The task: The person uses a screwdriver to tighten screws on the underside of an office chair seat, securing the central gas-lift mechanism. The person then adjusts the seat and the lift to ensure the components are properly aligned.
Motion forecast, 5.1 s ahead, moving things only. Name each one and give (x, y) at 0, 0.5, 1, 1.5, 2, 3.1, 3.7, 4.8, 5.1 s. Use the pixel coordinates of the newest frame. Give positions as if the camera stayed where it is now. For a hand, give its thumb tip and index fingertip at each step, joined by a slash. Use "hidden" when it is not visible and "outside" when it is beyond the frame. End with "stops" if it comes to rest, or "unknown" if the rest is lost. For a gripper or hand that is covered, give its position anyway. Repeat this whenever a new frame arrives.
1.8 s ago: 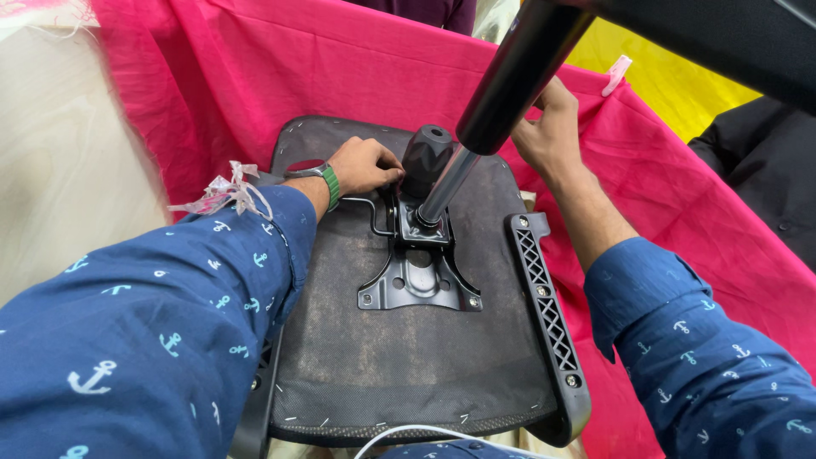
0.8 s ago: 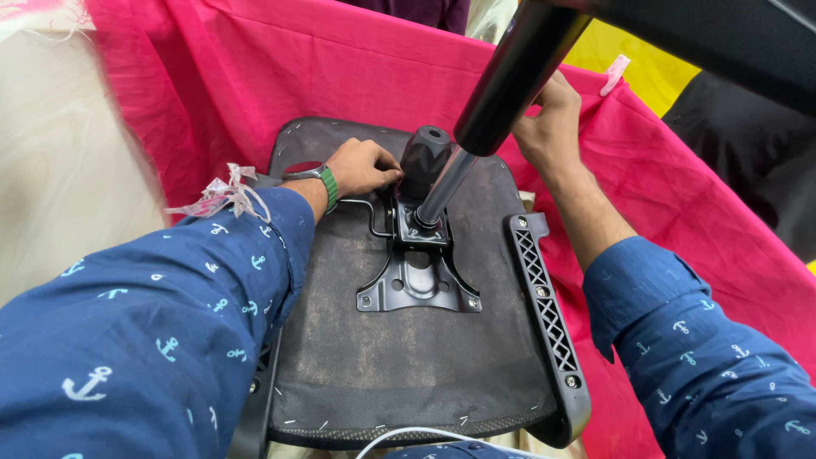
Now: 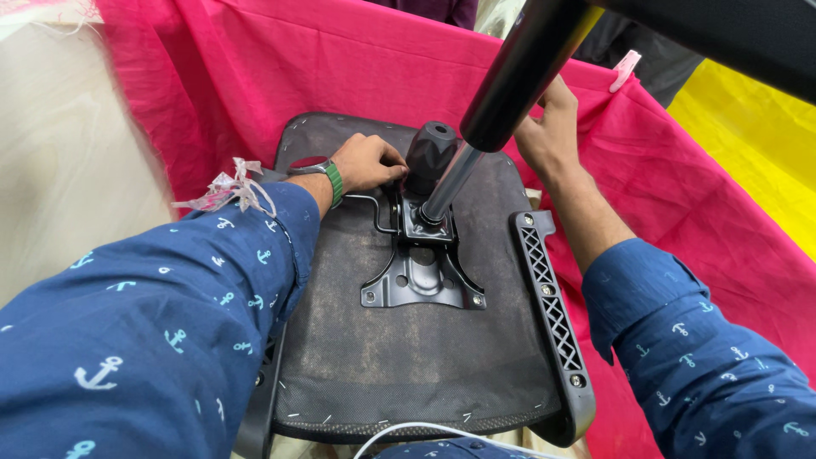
left hand: (402, 170)/(402, 166) (402, 170)/(402, 167) (401, 170)/(401, 166) (401, 171)/(402, 167) (401, 172)/(401, 167) (356, 178)/(354, 177) (397, 227)/(390, 227) (403, 255)/(380, 259) (404, 256)/(381, 259)

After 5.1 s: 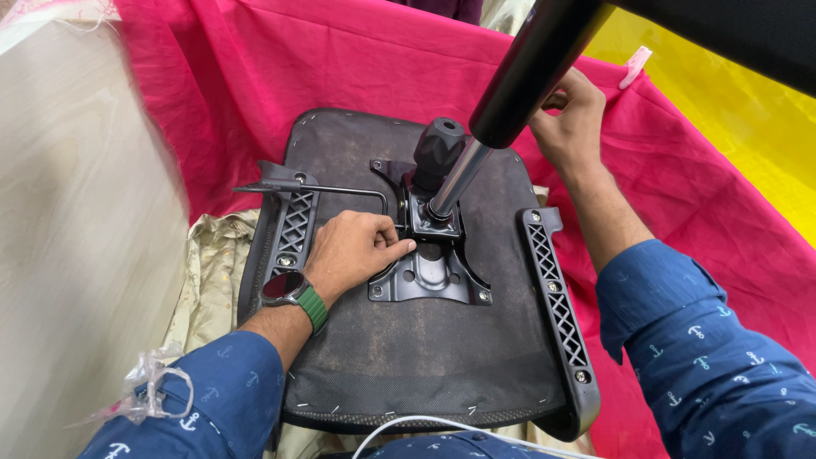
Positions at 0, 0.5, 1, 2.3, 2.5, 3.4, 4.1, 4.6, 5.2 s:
left hand: (412, 248)/(390, 251) (412, 248)/(390, 251) (412, 249)/(390, 252) (412, 248)/(390, 250) (412, 248)/(390, 252) (382, 182)/(365, 185) (385, 209)/(389, 191) (316, 175)/(307, 175) (404, 167)/(399, 170)
right hand: (522, 92)/(523, 77) (523, 92)/(521, 80) (528, 90)/(523, 71) (533, 92)/(528, 79) (527, 92)/(530, 77) (533, 89)/(531, 74) stops

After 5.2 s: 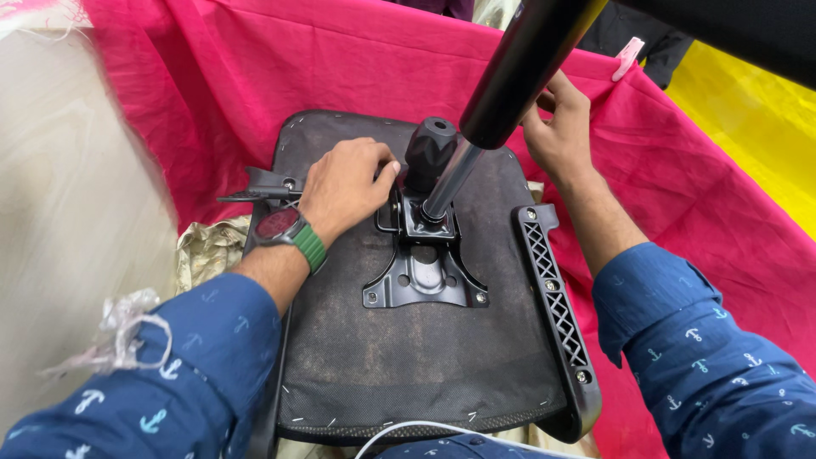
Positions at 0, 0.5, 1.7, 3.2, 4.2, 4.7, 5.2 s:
left hand: (391, 168)/(387, 172) (422, 88)/(420, 108) (445, 100)/(447, 141) stops

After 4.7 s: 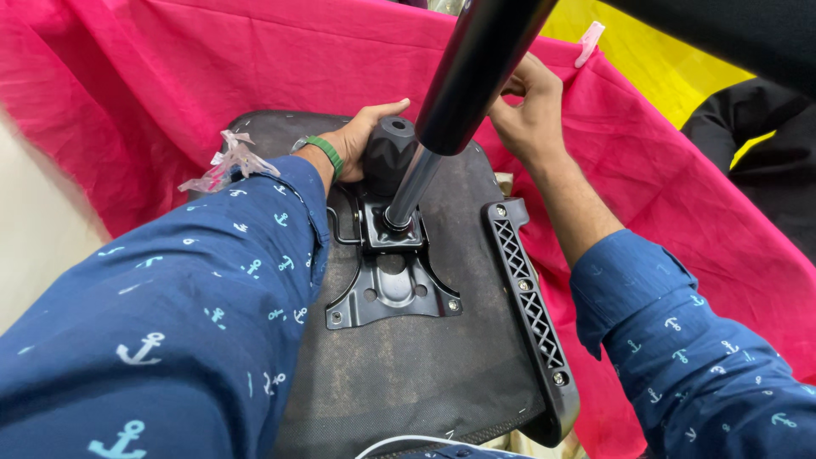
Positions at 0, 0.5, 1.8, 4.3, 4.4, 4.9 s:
left hand: (403, 99)/(415, 142) (403, 99)/(419, 142) (405, 98)/(422, 142) (408, 87)/(424, 132) (408, 89)/(419, 131) (378, 133)/(367, 148)

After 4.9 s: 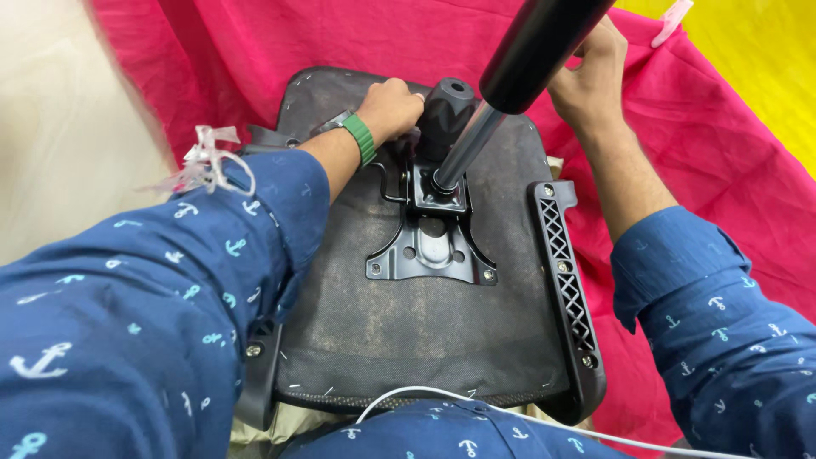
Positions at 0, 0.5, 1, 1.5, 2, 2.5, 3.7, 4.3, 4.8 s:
screwdriver: hidden hidden (560, 41) (558, 47) (557, 49) (554, 47) (557, 45) (547, 57) hidden
left hand: (421, 94)/(408, 110) (395, 153)/(387, 139) (401, 148)/(387, 139) (403, 147)/(389, 140) (402, 148)/(389, 142) (400, 149)/(387, 143) stops
right hand: (541, 43)/(541, 34) (532, 48)/(530, 31) (539, 40)/(531, 30) (532, 48)/(528, 33) (532, 48)/(527, 34) (528, 53)/(524, 35) (541, 56)/(534, 33) (522, 55)/(527, 43) (520, 56)/(517, 44)

